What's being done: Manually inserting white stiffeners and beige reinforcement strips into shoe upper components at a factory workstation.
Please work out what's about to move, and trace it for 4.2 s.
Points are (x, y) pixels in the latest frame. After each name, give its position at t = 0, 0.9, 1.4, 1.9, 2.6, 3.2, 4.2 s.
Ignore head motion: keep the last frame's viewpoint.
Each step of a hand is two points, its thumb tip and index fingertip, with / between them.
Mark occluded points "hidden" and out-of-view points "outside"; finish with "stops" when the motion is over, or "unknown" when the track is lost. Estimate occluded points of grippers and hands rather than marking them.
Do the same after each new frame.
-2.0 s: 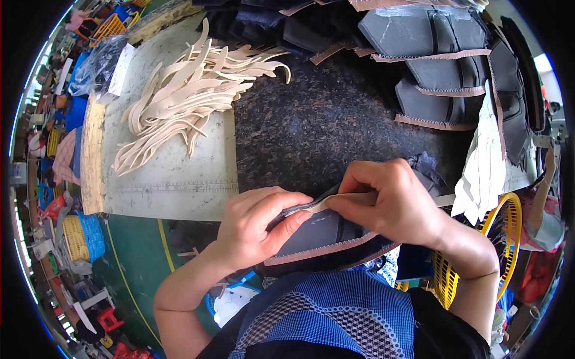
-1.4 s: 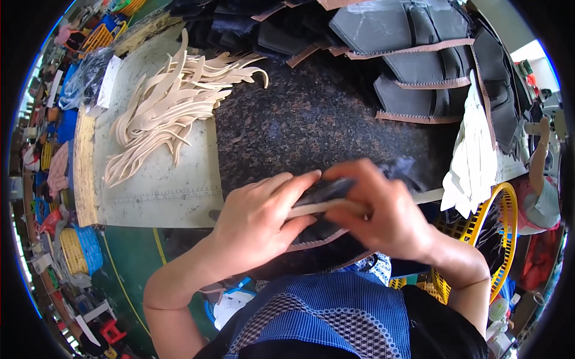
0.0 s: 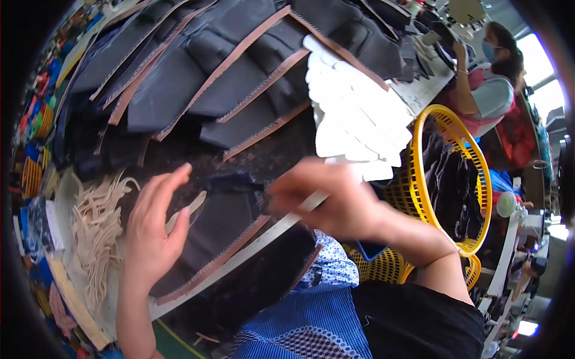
dark gray fur-lined shoe upper with brown trim: (214, 235) (205, 232) (205, 232) (205, 232) (205, 232) (197, 229) (204, 229)
beige reinforcement strip: (182, 215) (165, 231) stops
white notched stiffener: hidden (372, 110) (430, 123) (249, 312) (199, 243) (177, 230) (213, 242)
left hand: (188, 214)/(192, 174) (357, 158)/(357, 115) (361, 158)/(339, 85) (220, 316)/(217, 314) (175, 253)/(165, 262) (183, 247)/(166, 229) (220, 266)/(205, 252)
right hand: (285, 198)/(281, 175) (377, 97)/(381, 90) (512, 129)/(518, 93) (271, 276)/(270, 273) (218, 210)/(231, 203) (198, 228)/(180, 219) (251, 262)/(230, 252)

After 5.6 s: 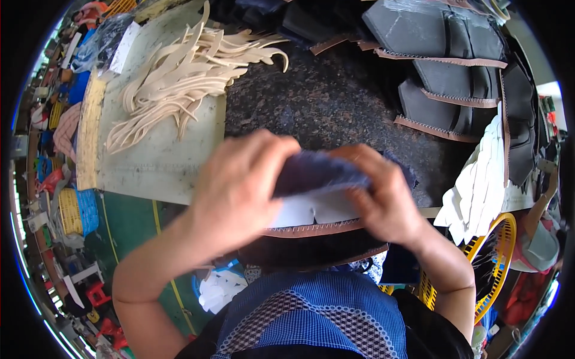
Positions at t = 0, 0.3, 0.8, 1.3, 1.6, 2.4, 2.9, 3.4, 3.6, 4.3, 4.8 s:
dark gray fur-lined shoe upper with brown trim: (316, 187) (311, 196) (297, 197) (289, 197) (302, 193) (314, 246) (309, 245) stops
dark gray fur-lined shoe upper with brown trim: hidden hidden hidden hidden hidden outside (328, 177) (319, 183) stops
left hand: (288, 186)/(292, 157) (273, 175)/(281, 160) (250, 195)/(264, 174) (229, 175)/(253, 163) (214, 166)/(251, 163) unknown
right hand: (341, 196)/(329, 161) (348, 208)/(323, 171) (319, 209)/(303, 174) (297, 221)/(280, 184) (339, 212)/(322, 189) (365, 238)/(366, 223) (339, 257)/(325, 245) (140, 89)/(130, 78) (159, 88)/(145, 75) (155, 86)/(142, 80) (121, 100)/(135, 91)

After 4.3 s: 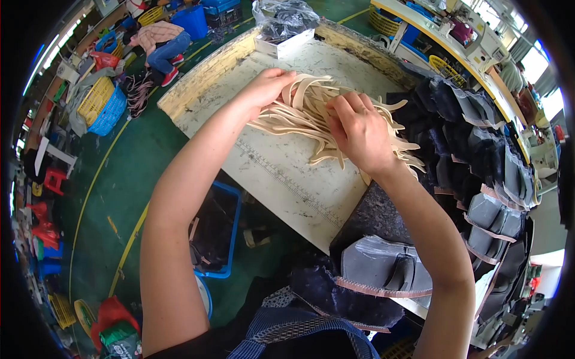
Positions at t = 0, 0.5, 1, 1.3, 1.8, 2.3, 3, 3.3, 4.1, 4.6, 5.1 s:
dark gray fur-lined shoe upper with brown trim: (394, 267) (394, 267) (394, 267) (394, 267) (391, 267) (378, 285) (383, 285) (381, 286) (394, 284) (417, 274) (427, 270)
beige reinforcement strip: hidden (319, 85) (380, 72) (406, 215) (453, 289) (401, 274) (396, 274) (399, 276) (403, 270) (420, 245) (415, 241)
left hand: (297, 75)/(296, 82) (284, 76)/(286, 74) (301, 99)/(300, 78) (388, 223)/(378, 224) (351, 250)/(362, 226) (376, 277)/(389, 255) (375, 276)/(404, 253) (377, 279)/(401, 258) (387, 273)/(409, 261) (417, 246)/(443, 239) (426, 324)/(449, 311)
right hand: (336, 119)/(334, 105) (306, 98)/(315, 101) (384, 66)/(376, 70) (487, 172)/(494, 143) (455, 290)/(445, 295) (405, 280)/(404, 278) (400, 281)/(405, 273) (407, 284)/(421, 266) (417, 276)/(422, 270) (435, 301)/(446, 291) (455, 313)/(468, 304)

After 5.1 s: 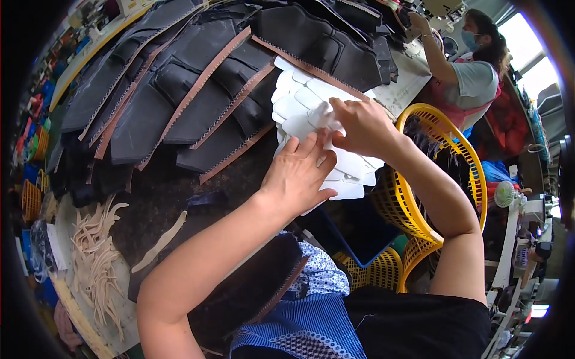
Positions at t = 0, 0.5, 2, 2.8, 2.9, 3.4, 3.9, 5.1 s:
dark gray fur-lined shoe upper with brown trim: (187, 247) (187, 247) (170, 269) (179, 264) (153, 257) (185, 265) (198, 264) (182, 274)
white notched stiffener: (331, 121) (393, 96) (173, 258) (192, 261) (194, 262) (206, 263) (209, 291) (211, 279)
left hand: (329, 191)/(327, 150) (341, 197)/(321, 144) (198, 281)/(153, 252) (179, 271)/(178, 264) (147, 255)/(151, 245) (214, 294)/(204, 283) (183, 241)/(169, 245) (161, 283)/(153, 270)
right hand: (340, 136)/(336, 111) (421, 99)/(413, 84) (202, 265)/(163, 255) (195, 254)/(187, 248) (167, 227)/(161, 224) (237, 279)/(221, 271) (242, 294)/(213, 268) (214, 256)/(207, 253)

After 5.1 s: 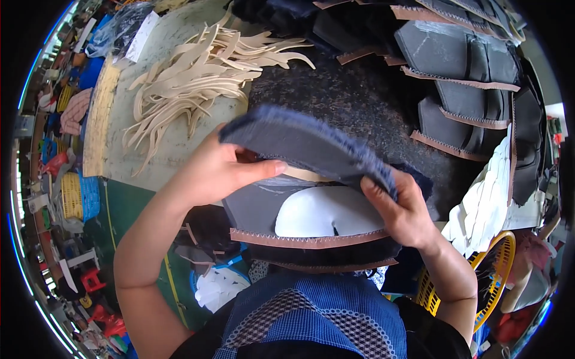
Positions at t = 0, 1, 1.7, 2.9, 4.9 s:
dark gray fur-lined shoe upper with brown trim: (310, 184) (331, 255) stops
dark gray fur-lined shoe upper with brown trim: hidden outside (344, 204) (328, 204) (326, 221)
beige reinforcement strip: hidden hidden hidden outside (338, 195)
left hand: (279, 171)/(276, 148) outside (299, 187)/(296, 156) (194, 92)/(176, 71) (333, 210)/(335, 187)
right hand: (360, 199)/(353, 188) (340, 278)/(335, 263) (386, 218)/(382, 209) outside (350, 210)/(352, 190)

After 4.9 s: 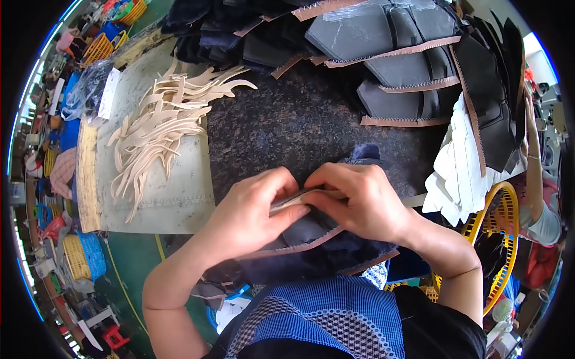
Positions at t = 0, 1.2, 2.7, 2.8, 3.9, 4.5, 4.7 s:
dark gray fur-lined shoe upper with brown trim: (304, 226) (285, 178) (285, 178) (285, 178) (287, 182) (287, 183) (292, 180)
beige reinforcement strip: (301, 198) (279, 159) stops
white notched stiffener: hidden (462, 148) (361, 269) (347, 274) (285, 195) (283, 187) (291, 185)
left hand: (302, 213)/(298, 191) (422, 217)/(447, 189) (337, 266)/(331, 259) (323, 273)/(316, 266) (280, 224)/(275, 174) (284, 212)/(285, 205) (279, 208)/(280, 201)
right hand: (316, 208)/(312, 190) (459, 148)/(471, 141) (435, 259)/(432, 222) (401, 273)/(400, 250) (305, 210)/(284, 178) (315, 206)/(300, 187) (312, 207)/(304, 190)

